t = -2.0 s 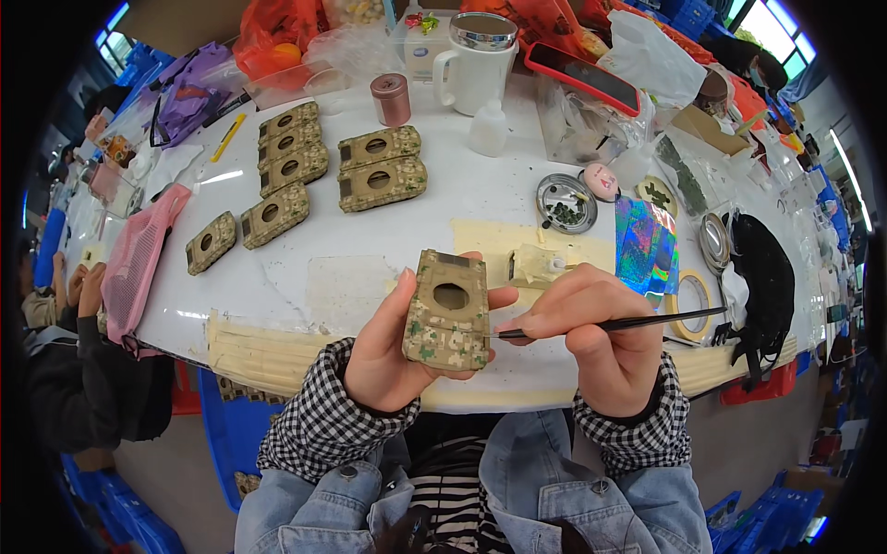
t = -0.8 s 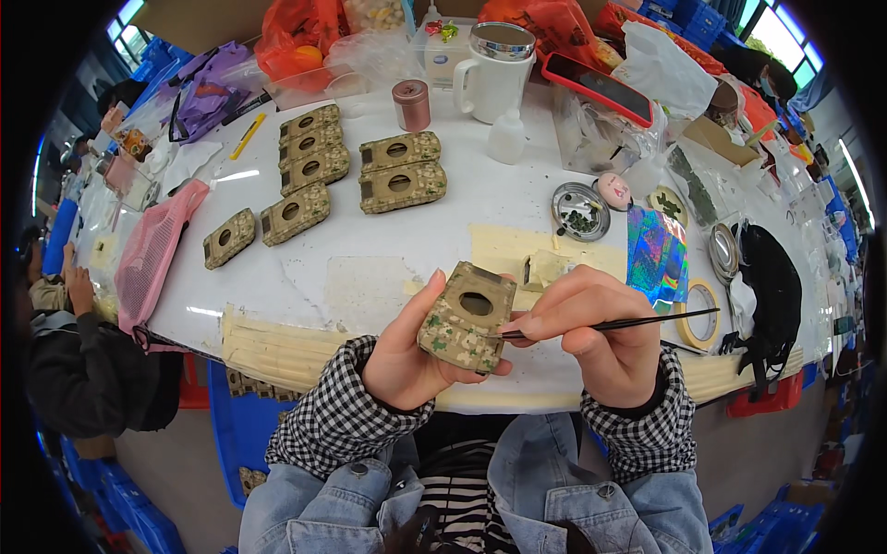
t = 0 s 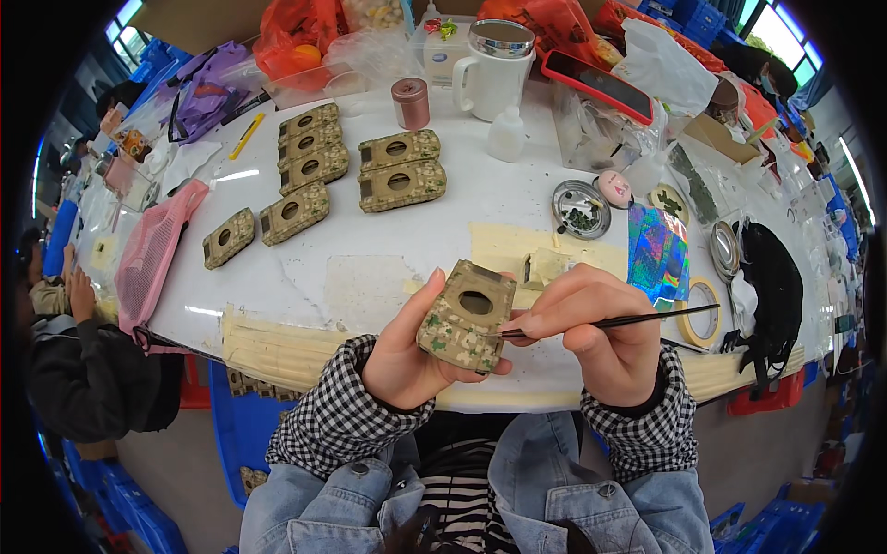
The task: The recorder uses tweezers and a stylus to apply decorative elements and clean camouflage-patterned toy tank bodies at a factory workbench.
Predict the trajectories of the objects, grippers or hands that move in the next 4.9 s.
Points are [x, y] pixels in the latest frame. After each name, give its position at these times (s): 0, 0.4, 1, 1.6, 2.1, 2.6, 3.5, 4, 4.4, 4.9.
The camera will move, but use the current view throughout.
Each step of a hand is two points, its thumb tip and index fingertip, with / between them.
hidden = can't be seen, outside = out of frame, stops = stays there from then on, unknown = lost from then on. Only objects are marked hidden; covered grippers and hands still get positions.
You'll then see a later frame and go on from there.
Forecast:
camouflage toy tank body: [467, 316] [467, 317] [466, 315] [463, 294] [457, 284] [430, 294] [343, 269] stops
black tweezers: [610, 323] [609, 322] [610, 324] [701, 299] [702, 289] [694, 282] [692, 284] [706, 309] [736, 357] [661, 334]
left hand: [424, 268]/[508, 279] [424, 267]/[506, 280] [426, 265]/[504, 275] [410, 260]/[479, 251] [405, 260]/[460, 238] [393, 294]/[410, 236] [275, 254]/[251, 220] [243, 240]/[225, 225] [234, 243]/[218, 230] [230, 245]/[218, 234]
right hand: [553, 346]/[534, 327] [552, 343]/[533, 324] [550, 347]/[533, 326] [717, 306]/[672, 259] [695, 261]/[677, 238] [683, 254]/[668, 239] [684, 255]/[667, 249] [724, 294]/[688, 265] [742, 337]/[718, 299] [650, 321]/[665, 285]

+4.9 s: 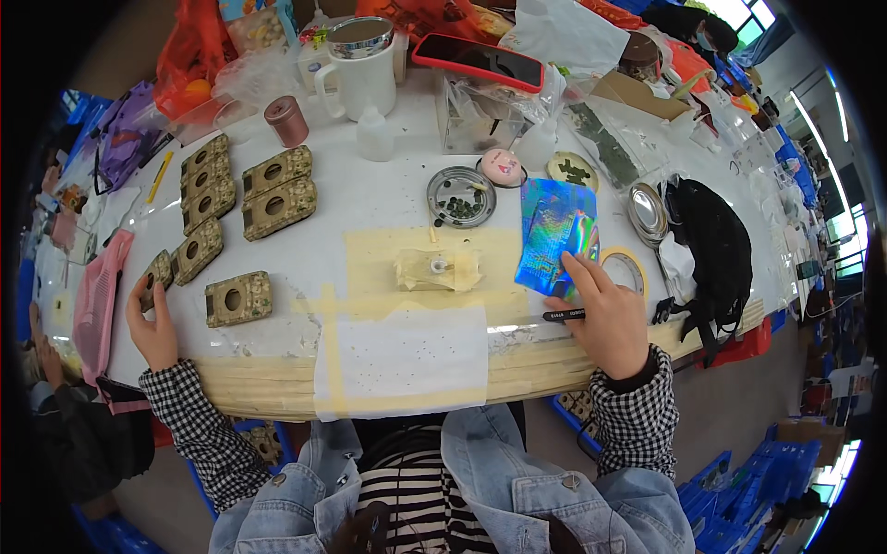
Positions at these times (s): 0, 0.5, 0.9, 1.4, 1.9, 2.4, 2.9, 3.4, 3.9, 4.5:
black tweezers: [574, 314] [570, 313] [567, 333] [592, 306] [559, 447] [573, 436] [586, 424] [596, 412] [606, 396] [638, 318]
holographic sticker sheet: [557, 251] [557, 250] [555, 254] [560, 231] [540, 341] [515, 386] [516, 388] [524, 370] [541, 387] [543, 263]
left hand: [156, 288]/[145, 279] [148, 289]/[136, 282] [144, 289]/[134, 283] [134, 299]/[122, 290] [484, 434]/[512, 407] [493, 416]/[516, 412] [506, 436]/[520, 427] [507, 431]/[527, 409] [510, 430]/[527, 434] [505, 443]/[528, 429]
right hand: [560, 302]/[572, 262] [564, 295]/[568, 278] [569, 313]/[572, 296] [586, 282]/[592, 277] [561, 400]/[554, 379] [548, 496]/[537, 438] [627, 440]/[566, 401] [603, 419]/[581, 381] [572, 391]/[592, 380] [626, 295]/[633, 275]

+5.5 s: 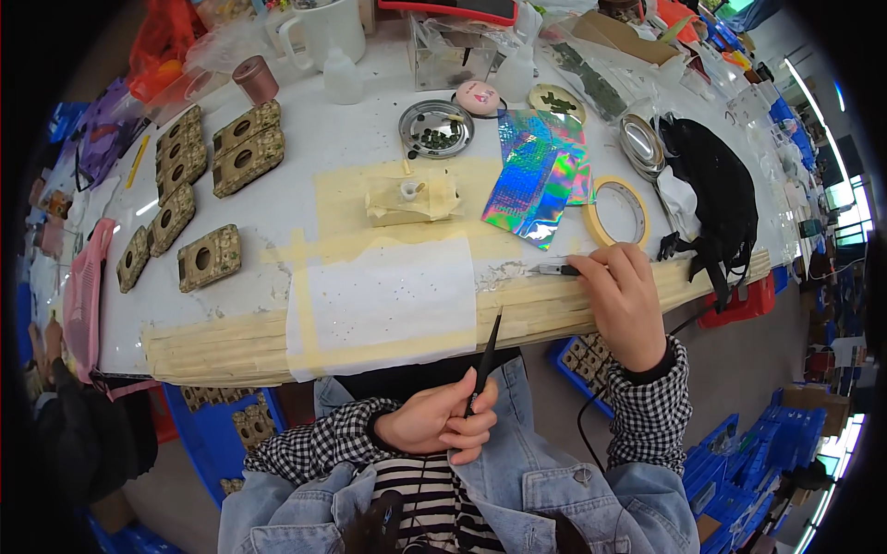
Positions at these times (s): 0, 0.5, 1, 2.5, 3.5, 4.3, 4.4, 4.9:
silver craft knife: [571, 270] [556, 326] [552, 334] [562, 327] [552, 330] [553, 326] [558, 325] [550, 325]
left hand: [469, 365]/[474, 411] [462, 370]/[465, 417] [463, 372]/[466, 420] [473, 364]/[465, 414] [473, 367]/[469, 409] [468, 359]/[452, 404] [470, 358]/[454, 403] [462, 355]/[461, 410]
right hand: [590, 282]/[585, 258] [566, 340]/[535, 308] [558, 347]/[523, 321] [566, 346]/[545, 318] [557, 347]/[533, 315] [556, 345]/[531, 315] [557, 343]/[534, 311] [551, 345]/[527, 312]

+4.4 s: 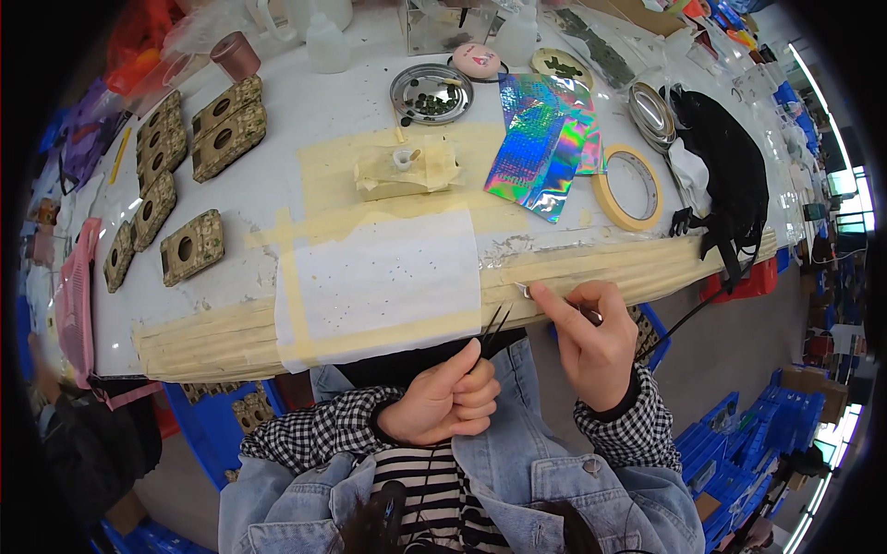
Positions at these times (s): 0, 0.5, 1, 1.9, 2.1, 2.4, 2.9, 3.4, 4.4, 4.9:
black tweezers: [482, 349] [477, 346] [476, 353] [477, 354] [488, 365] [487, 376] [456, 398] [437, 382] [482, 355] [671, 301]
silver craft knife: [570, 306] [561, 307] [551, 319] [600, 251] [588, 252] stops
left hand: [472, 340]/[457, 388] [464, 337]/[465, 397] [462, 334]/[462, 402] [466, 339]/[450, 399] [472, 343]/[456, 407] [470, 355]/[452, 418] [429, 388]/[416, 429] [405, 374]/[402, 419] [484, 389]/[505, 408] [477, 427]/[507, 425]
right hand: [566, 323]/[542, 289] [559, 324]/[534, 290] [554, 331]/[527, 298] [582, 268]/[575, 242] [523, 328]/[547, 320] [571, 263]/[579, 280] outside outside [512, 361]/[462, 331] [620, 235]/[639, 223]

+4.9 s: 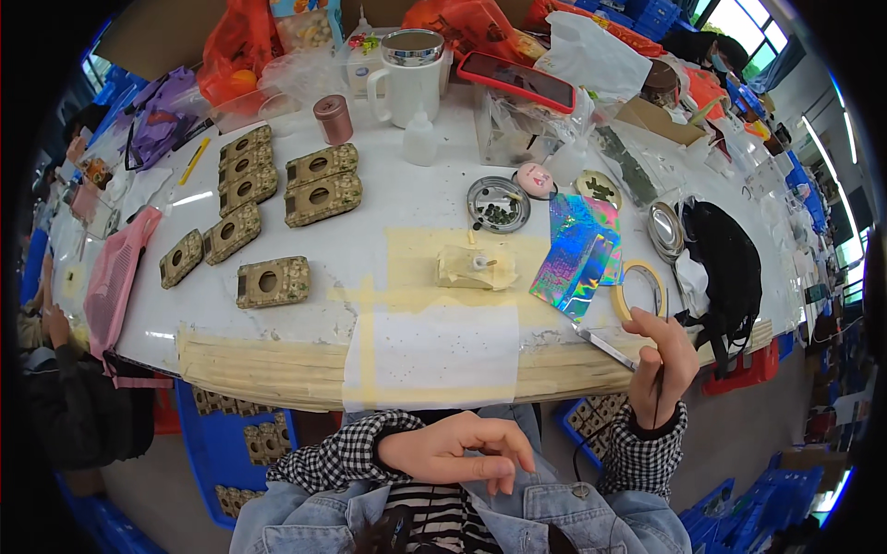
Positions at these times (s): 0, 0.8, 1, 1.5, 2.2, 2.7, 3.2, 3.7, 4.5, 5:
black tweezers: [658, 381] [604, 294] [605, 293] [604, 223] [593, 221] [691, 344] [535, 335] [519, 312] [439, 392] [441, 399]
holographic sticker sheet: [575, 266] [567, 263] [566, 262] [564, 258] [560, 260] [603, 366] [476, 384] [388, 331] [369, 288] [360, 301]
left hand: [506, 467]/[528, 469] [503, 468]/[518, 471] [502, 468]/[517, 472] [497, 470]/[513, 471] [491, 467]/[508, 470] [493, 454]/[497, 398] [464, 417]/[491, 400] [366, 374]/[396, 367] [370, 336]/[362, 305] [373, 338]/[349, 307]
right hand: [626, 333]/[640, 325] [580, 286]/[605, 281] [583, 284]/[608, 278] [579, 249]/[601, 213] [573, 250]/[590, 214] [625, 387]/[679, 342] [499, 376]/[527, 341] [453, 354]/[479, 293] [409, 396]/[399, 358] [407, 391]/[401, 360]

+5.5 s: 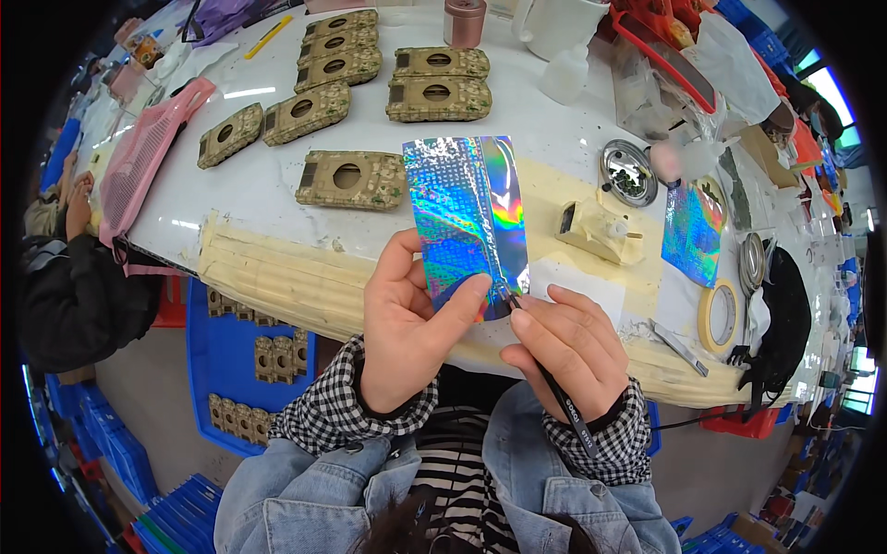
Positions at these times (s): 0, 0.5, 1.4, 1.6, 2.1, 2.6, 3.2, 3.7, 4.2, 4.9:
black tweezers: [546, 371] [548, 372] [528, 376] [529, 378] [530, 379] [537, 383] [557, 384] [570, 373] [543, 378] [541, 377]
holographic sticker sheet: [467, 227] [464, 230] [471, 237] [470, 237] [470, 236] [473, 235] [448, 213] [451, 212] [470, 220] [468, 220]
left hand: [483, 281]/[452, 235] [481, 281]/[455, 238] [479, 278]/[453, 236] [478, 276]/[452, 235] [479, 278]/[452, 232] [480, 277]/[452, 237] [464, 261]/[431, 221] [465, 263]/[431, 222] [477, 268]/[452, 229] [480, 272]/[449, 229]
right hand: [502, 350]/[517, 317] [502, 348]/[516, 314] [491, 356]/[505, 325] [491, 357]/[505, 325] [493, 356]/[507, 325] [496, 358]/[508, 326] [524, 343]/[530, 317] [534, 352]/[545, 316] [492, 366]/[508, 318] [492, 360]/[509, 318]

